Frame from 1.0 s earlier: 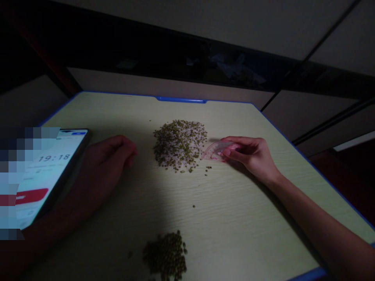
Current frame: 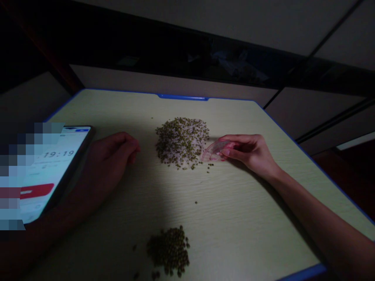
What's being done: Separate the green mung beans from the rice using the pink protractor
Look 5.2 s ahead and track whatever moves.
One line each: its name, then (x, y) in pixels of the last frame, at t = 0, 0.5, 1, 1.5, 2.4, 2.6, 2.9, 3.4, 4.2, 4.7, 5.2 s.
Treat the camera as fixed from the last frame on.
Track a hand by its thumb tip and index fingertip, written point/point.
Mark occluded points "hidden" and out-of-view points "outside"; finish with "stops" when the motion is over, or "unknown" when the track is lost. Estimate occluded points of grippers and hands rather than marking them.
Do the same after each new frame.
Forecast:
pink transparent protractor: (216, 152) (214, 160) (215, 170) (213, 162) (215, 158) (212, 160) (212, 158) (214, 155) (212, 157) (211, 155) (202, 160)
right hand: (220, 153)/(217, 142) (221, 160)/(216, 149) (223, 170)/(217, 157) (221, 164)/(214, 153) (220, 161)/(216, 149) (218, 163)/(213, 150) (218, 162)/(213, 149) (218, 158)/(215, 145) (216, 159)/(210, 147) (214, 157)/(210, 146) (209, 162)/(203, 150)

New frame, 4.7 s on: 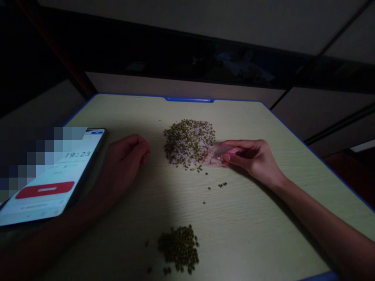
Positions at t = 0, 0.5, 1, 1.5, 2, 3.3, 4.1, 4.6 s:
pink transparent protractor: (219, 156) (209, 161) (208, 162) (205, 161) (199, 163) (247, 172) (188, 221) (170, 192)
right hand: (221, 158)/(217, 147) (216, 163)/(210, 151) (214, 164)/(208, 153) (209, 163)/(203, 152) (205, 165)/(198, 154) (254, 181)/(270, 174) (194, 228)/(193, 209) (176, 198)/(170, 182)

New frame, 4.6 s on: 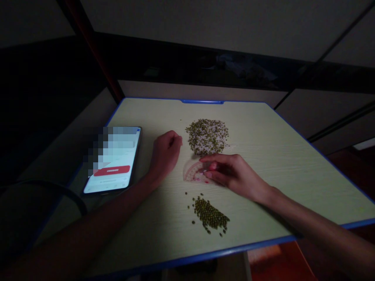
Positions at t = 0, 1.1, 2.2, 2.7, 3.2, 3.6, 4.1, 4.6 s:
pink transparent protractor: (200, 172) (208, 166) (214, 151) (230, 141) (229, 143) (240, 137) (241, 141) (239, 143)
right hand: (206, 175)/(198, 166) (215, 165)/(203, 152) (221, 152)/(217, 143) (233, 141)/(232, 134) (234, 142)/(230, 134) (242, 137)/(241, 131) (244, 141)/(242, 134) (243, 145)/(239, 137)

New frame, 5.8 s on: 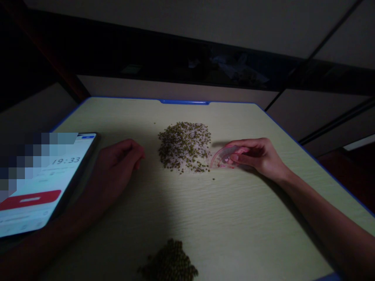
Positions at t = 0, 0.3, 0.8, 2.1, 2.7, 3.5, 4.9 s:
pink transparent protractor: (223, 158) (222, 155) (222, 157) (220, 165) (208, 173) (224, 157) (222, 160)
right hand: (229, 159)/(223, 149) (228, 157)/(222, 147) (227, 160)/(221, 149) (227, 166)/(221, 156) (217, 175)/(208, 162) (229, 159)/(222, 148) (226, 162)/(219, 151)

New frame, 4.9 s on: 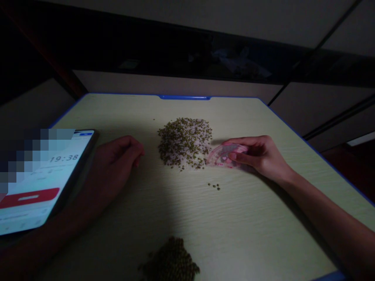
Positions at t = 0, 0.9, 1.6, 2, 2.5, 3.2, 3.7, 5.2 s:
pink transparent protractor: (223, 156) (227, 151) (226, 155) (226, 153) (222, 159) (224, 151) (217, 151) (222, 164)
right hand: (227, 158)/(220, 147) (231, 152)/(226, 142) (230, 156)/(223, 146) (230, 153)/(224, 143) (228, 160)/(221, 151) (228, 152)/(222, 143) (221, 154)/(215, 143) (227, 165)/(220, 155)

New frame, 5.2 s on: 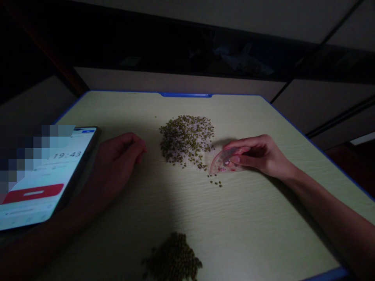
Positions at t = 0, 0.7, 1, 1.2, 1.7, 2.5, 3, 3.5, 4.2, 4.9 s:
pink transparent protractor: (224, 162) (224, 153) (222, 155) (223, 152) (223, 154) (214, 149) (220, 153) (224, 157) (221, 159) (208, 177)
right hand: (230, 162)/(222, 152) (229, 156)/(222, 144) (227, 157)/(219, 145) (227, 154)/(220, 143) (228, 154)/(220, 143) (217, 150)/(210, 139) (224, 154)/(217, 144) (230, 157)/(224, 148) (227, 159)/(220, 150) (217, 178)/(210, 170)

